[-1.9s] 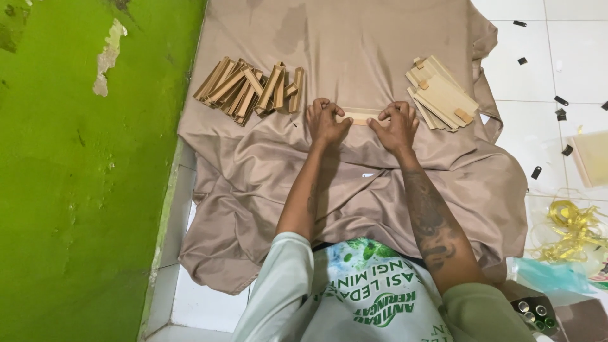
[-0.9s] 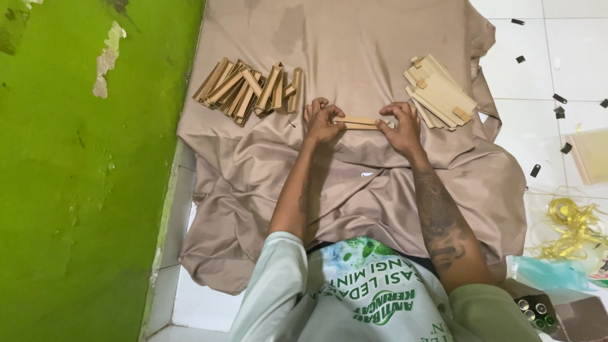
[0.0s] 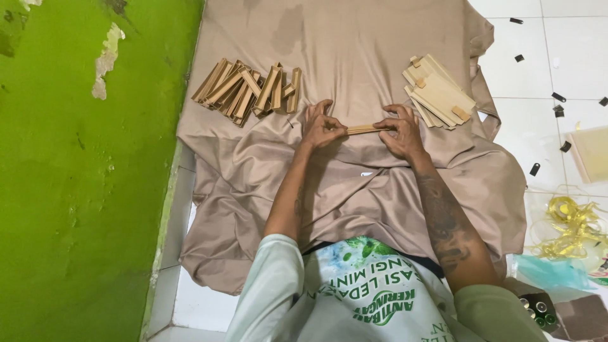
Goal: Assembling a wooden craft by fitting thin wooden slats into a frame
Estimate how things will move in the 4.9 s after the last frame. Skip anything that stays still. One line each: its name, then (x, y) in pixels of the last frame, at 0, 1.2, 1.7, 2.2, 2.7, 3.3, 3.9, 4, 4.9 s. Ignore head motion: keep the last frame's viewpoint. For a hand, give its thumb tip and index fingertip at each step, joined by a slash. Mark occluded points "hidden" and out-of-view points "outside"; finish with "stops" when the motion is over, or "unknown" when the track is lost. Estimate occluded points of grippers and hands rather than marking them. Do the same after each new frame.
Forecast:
right hand: (381, 134)/(374, 127) (374, 128)/(373, 122) (380, 126)/(381, 124) (378, 125)/(377, 119) (378, 128)/(378, 111) (372, 124)/(374, 103) (370, 125)/(376, 112) (368, 132)/(369, 116) (381, 126)/(385, 109)

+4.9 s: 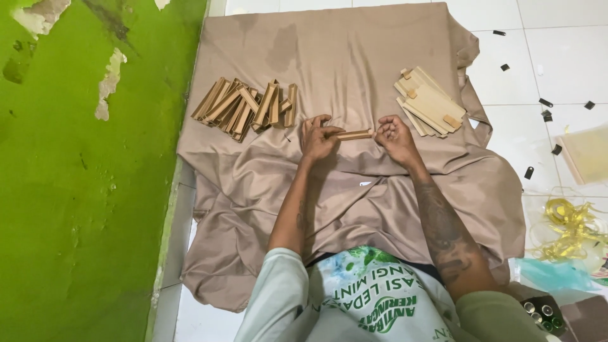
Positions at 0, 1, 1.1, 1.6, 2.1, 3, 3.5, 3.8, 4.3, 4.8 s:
tan slatted folding craft piece: (352, 135) (354, 139) (354, 139) (353, 138) (353, 137) (349, 137) (350, 137) (350, 135) (351, 134) (342, 127)
left hand: (338, 139)/(342, 133) (348, 140)/(342, 136) (348, 140)/(342, 136) (348, 139)/(342, 136) (349, 141)/(341, 137) (350, 142)/(341, 137) (350, 143)/(340, 136) (347, 137)/(339, 136) (338, 143)/(337, 135) (326, 137)/(326, 131)
right hand: (376, 136)/(379, 120) (375, 139)/(376, 129) (376, 139)/(372, 132) (374, 147)/(371, 139) (372, 136)/(373, 127) (379, 123)/(382, 115) (364, 137)/(371, 140) (361, 137)/(363, 128) (363, 143)/(363, 129) (365, 139)/(366, 119)

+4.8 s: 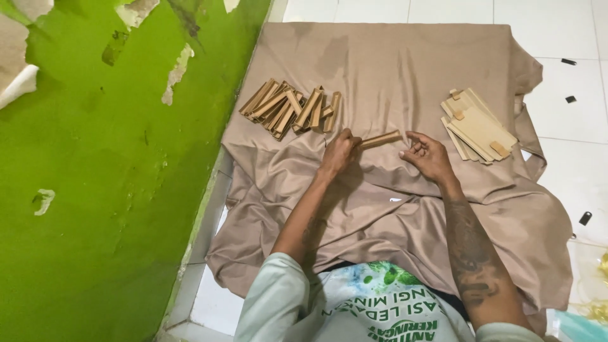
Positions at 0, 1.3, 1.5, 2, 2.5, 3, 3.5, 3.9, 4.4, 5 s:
tan slatted folding craft piece: (480, 131) (480, 131) (480, 131) (467, 146) (470, 141) (400, 137) (405, 138) stops
right hand: (400, 155)/(403, 136) (448, 153)/(446, 149) (467, 154)/(469, 147) (482, 152)/(478, 151) (482, 137)/(482, 134) (423, 137)/(423, 133) (430, 130)/(431, 132) (418, 139)/(420, 136) (426, 132)/(428, 130) (423, 134)/(442, 125)

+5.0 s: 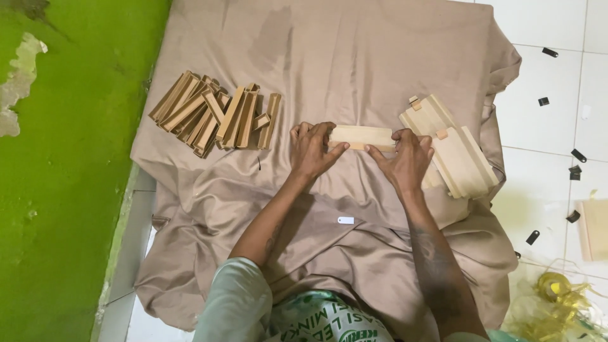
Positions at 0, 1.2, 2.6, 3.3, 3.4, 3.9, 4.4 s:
tan slatted folding craft piece: (362, 139) (357, 146) (359, 151) (377, 164) (382, 162) (388, 155) (392, 150)
left hand: (344, 147)/(335, 128) (334, 150)/(335, 128) (330, 145)/(335, 142) (340, 150)/(344, 149) (344, 152)/(349, 150) (351, 153)/(346, 143) (353, 155)/(346, 147)
right hand: (371, 150)/(394, 141) (382, 151)/(384, 137) (386, 154)/(378, 150) (384, 162)/(377, 150) (382, 160)/(376, 153) (377, 158)/(375, 148) (374, 157)/(377, 151)

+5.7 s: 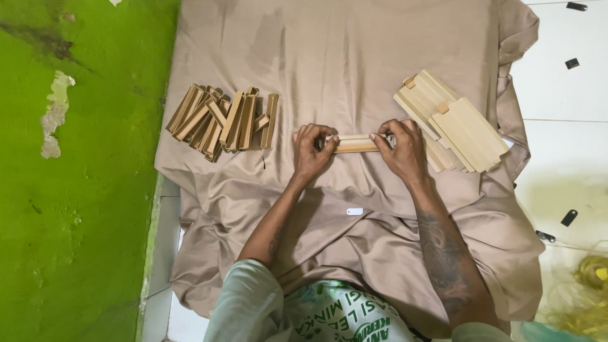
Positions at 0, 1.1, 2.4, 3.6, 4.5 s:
left hand: (337, 140)/(333, 136) (333, 150)/(336, 139) (350, 161)/(346, 160) (344, 155)/(344, 140) (348, 154)/(332, 129)
right hand: (374, 137)/(380, 136) (375, 149)/(373, 140) (387, 134)/(387, 128) (396, 153)/(385, 148) (384, 136)/(386, 130)

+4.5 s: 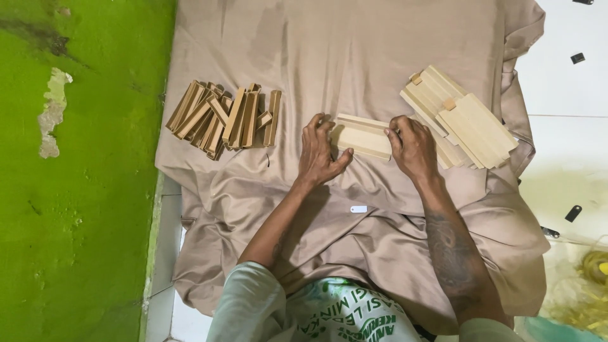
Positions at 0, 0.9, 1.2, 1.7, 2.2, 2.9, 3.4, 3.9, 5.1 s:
left hand: (352, 151)/(335, 126) (344, 142)/(333, 143) (346, 138)/(332, 138) (348, 141)/(333, 124) (348, 144)/(334, 131) (347, 145)/(339, 144) (350, 147)/(346, 138) (350, 146)/(343, 137) (351, 141)/(335, 139)
right hand: (388, 132)/(391, 126) (389, 148)/(393, 148) (388, 146)/(395, 142) (369, 147)/(393, 129) (395, 154)/(396, 130) (390, 138)/(396, 139) (373, 143)/(390, 130) (382, 149)/(380, 139) (373, 138)/(388, 139)

